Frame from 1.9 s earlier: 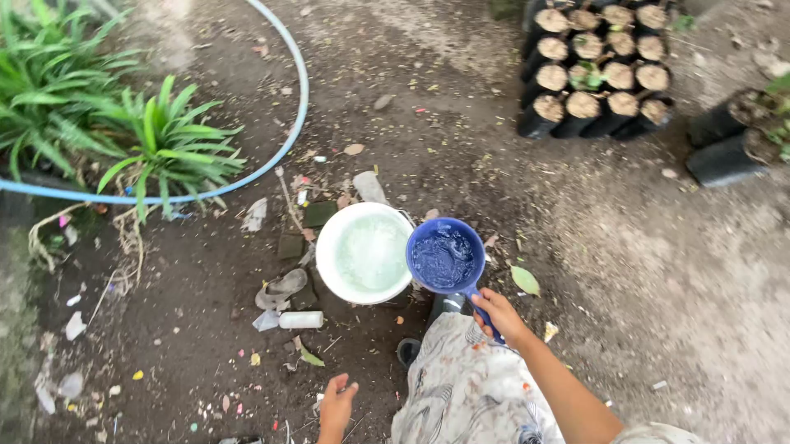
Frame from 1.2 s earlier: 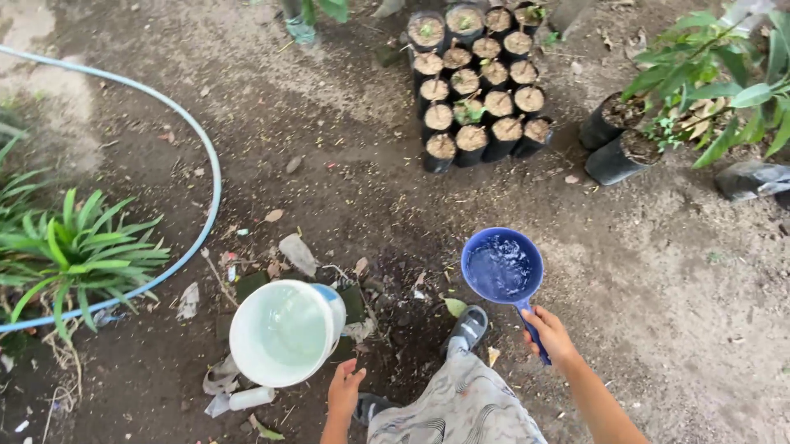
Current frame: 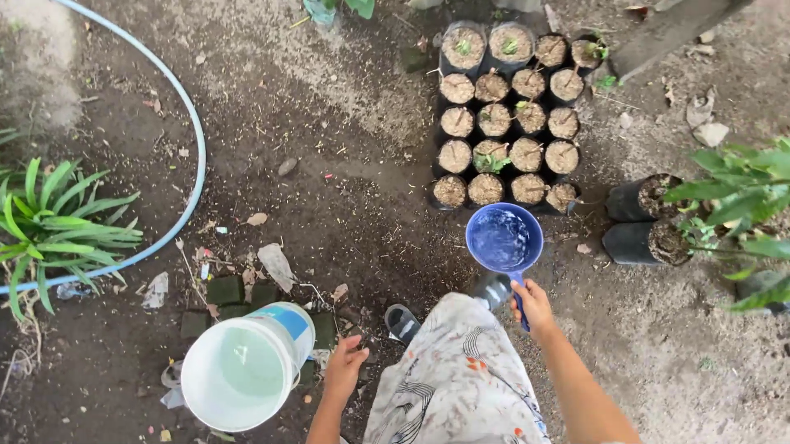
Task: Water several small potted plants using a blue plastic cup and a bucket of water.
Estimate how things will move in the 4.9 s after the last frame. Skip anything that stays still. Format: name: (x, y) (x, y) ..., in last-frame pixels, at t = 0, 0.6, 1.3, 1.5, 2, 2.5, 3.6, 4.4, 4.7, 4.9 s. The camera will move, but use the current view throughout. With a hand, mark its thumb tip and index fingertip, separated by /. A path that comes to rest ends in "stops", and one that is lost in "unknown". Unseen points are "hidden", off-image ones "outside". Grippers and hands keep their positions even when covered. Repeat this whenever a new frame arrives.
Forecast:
blue plastic cup with handle: (504, 239) (491, 209) (498, 205) (497, 204) (501, 200) (500, 191) (500, 202) (504, 188) (499, 193) (498, 198)
left hand: (367, 349)/(360, 335) (400, 344)/(391, 334) (413, 335)/(404, 327) (412, 332)/(405, 324) (413, 333)/(405, 326) (414, 329)/(407, 322) (416, 323)/(408, 315) stops
right hand: (512, 282)/(515, 290) (499, 243)/(503, 251) (505, 235)/(509, 243) (505, 232)/(508, 239) (507, 227)/(512, 234) (506, 217)/(511, 224) (509, 227)/(516, 235) (510, 213)/(516, 221) (506, 218)/(513, 225) (506, 223)/(512, 230)

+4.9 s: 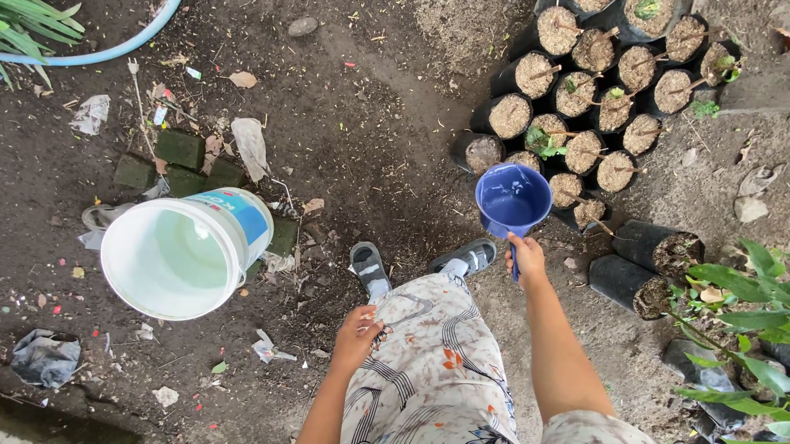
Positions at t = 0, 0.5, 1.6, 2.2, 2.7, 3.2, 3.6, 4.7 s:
blue plastic cup with handle: (512, 200) (517, 210) (517, 196) (518, 208) (536, 193) (519, 192) (524, 204) (546, 206)
left hand: (381, 325)/(375, 309) (382, 324)/(376, 309) (386, 325)/(379, 309) (385, 325)/(378, 309) (386, 323)/(379, 307) (386, 323)/(380, 307) (387, 321)/(379, 305) (394, 310)/(388, 294)
right hand: (509, 233)/(512, 242) (512, 240)/(515, 250) (511, 227)/(517, 237) (513, 239)/(517, 249) (525, 220)/(528, 232) (512, 221)/(515, 231) (523, 238)/(521, 247) (531, 240)/(532, 245)

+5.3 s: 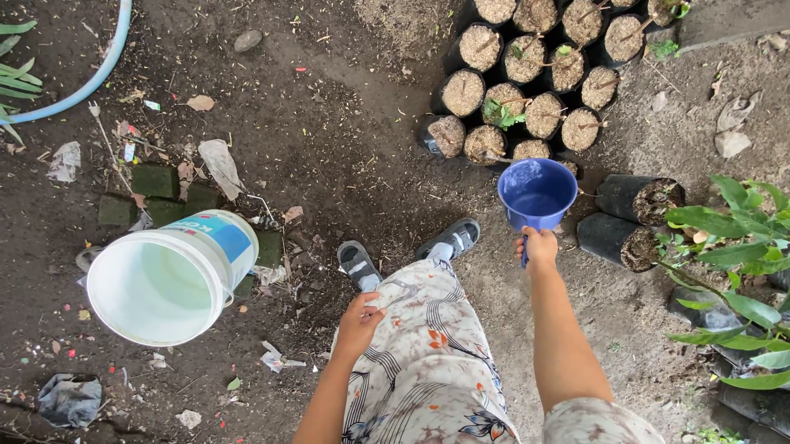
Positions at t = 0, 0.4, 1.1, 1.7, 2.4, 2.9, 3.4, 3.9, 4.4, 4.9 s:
blue plastic cup with handle: (537, 194) (547, 184) (534, 178) (538, 191) (541, 176) (538, 191) (554, 185) (550, 171) (544, 180) (556, 170)
right hand: (524, 227)/(527, 232) (532, 214)/(534, 220) (520, 212)/(522, 217) (524, 223)/(528, 227) (527, 211)/(531, 215) (524, 225)/(528, 227) (537, 220)/(541, 225) (533, 209)/(539, 212) (529, 218)/(535, 221) (538, 207)/(548, 209)

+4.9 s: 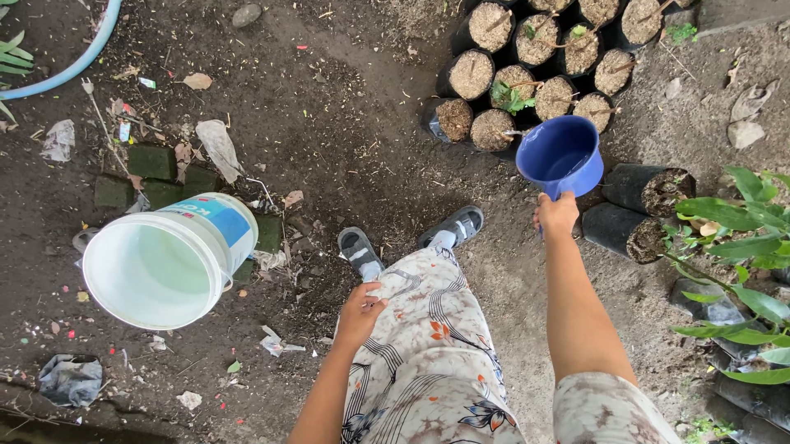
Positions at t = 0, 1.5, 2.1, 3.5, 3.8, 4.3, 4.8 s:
blue plastic cup with handle: (560, 155) (562, 146) (569, 147) (610, 161) (613, 165) (610, 176) (626, 159)
right hand: (541, 194)/(551, 196) (543, 190)/(560, 191) (547, 194)/(570, 191) (579, 203)/(596, 206) (580, 206)/(604, 208) (579, 218)/(597, 221) (590, 203)/(614, 204)

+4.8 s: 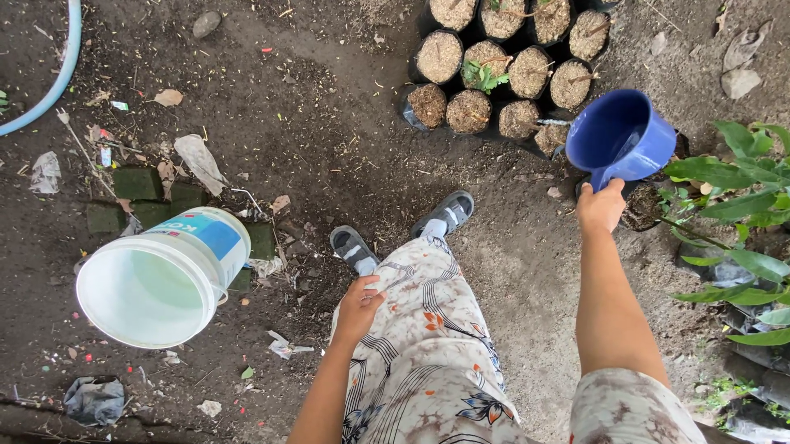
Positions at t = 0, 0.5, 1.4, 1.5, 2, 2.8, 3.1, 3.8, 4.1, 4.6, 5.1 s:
blue plastic cup with handle: (620, 136) (601, 134) (627, 138) (626, 136) (612, 132) (603, 138) (487, 155) (162, 273) (172, 251) (199, 245) (166, 296)
left hand: (385, 295)/(378, 279) (386, 294)/(379, 280) (386, 295)/(380, 279) (387, 295)/(381, 279) (388, 293)/(381, 278) (382, 294)/(374, 278) (385, 310)/(376, 292) (283, 362)/(275, 350) (251, 361)/(247, 354) stops
right hand: (585, 184)/(610, 183) (570, 187)/(592, 186) (589, 191)/(611, 190) (587, 189)/(612, 188) (574, 191)/(600, 191) (574, 209)/(597, 202) (502, 227)/(518, 215) (219, 294)/(222, 282) (213, 265)/(209, 253) (226, 257)/(230, 245) (208, 299)/(215, 300)

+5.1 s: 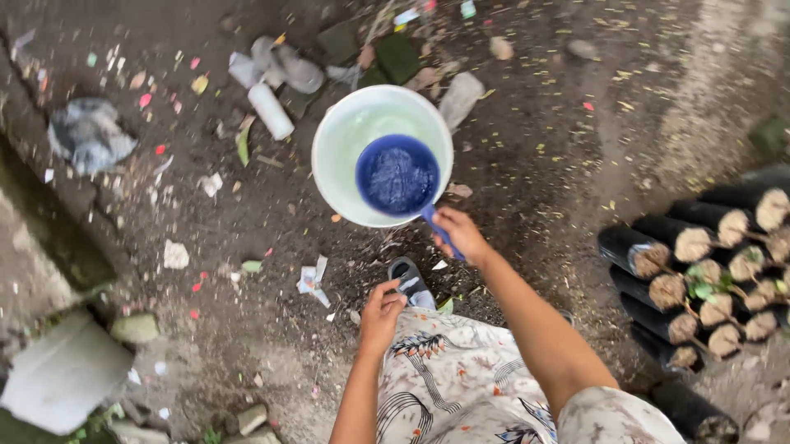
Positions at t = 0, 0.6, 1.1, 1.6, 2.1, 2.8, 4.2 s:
blue plastic cup with handle: (397, 176) (594, 292) (665, 359) (659, 349) (658, 342) (656, 333) (666, 346)
left hand: (403, 299)/(398, 284) (478, 335)/(479, 314) (569, 349)/(568, 326) (614, 323)/(613, 302) (616, 308)/(613, 287) (622, 310)/(617, 288) (608, 306)/(602, 285)
right hand: (435, 217)/(431, 222) (582, 355)/(577, 351) (630, 398)/(624, 396) (628, 380)/(623, 380) (629, 365)/(626, 367) (628, 354)/(625, 358) (640, 362)/(637, 366)

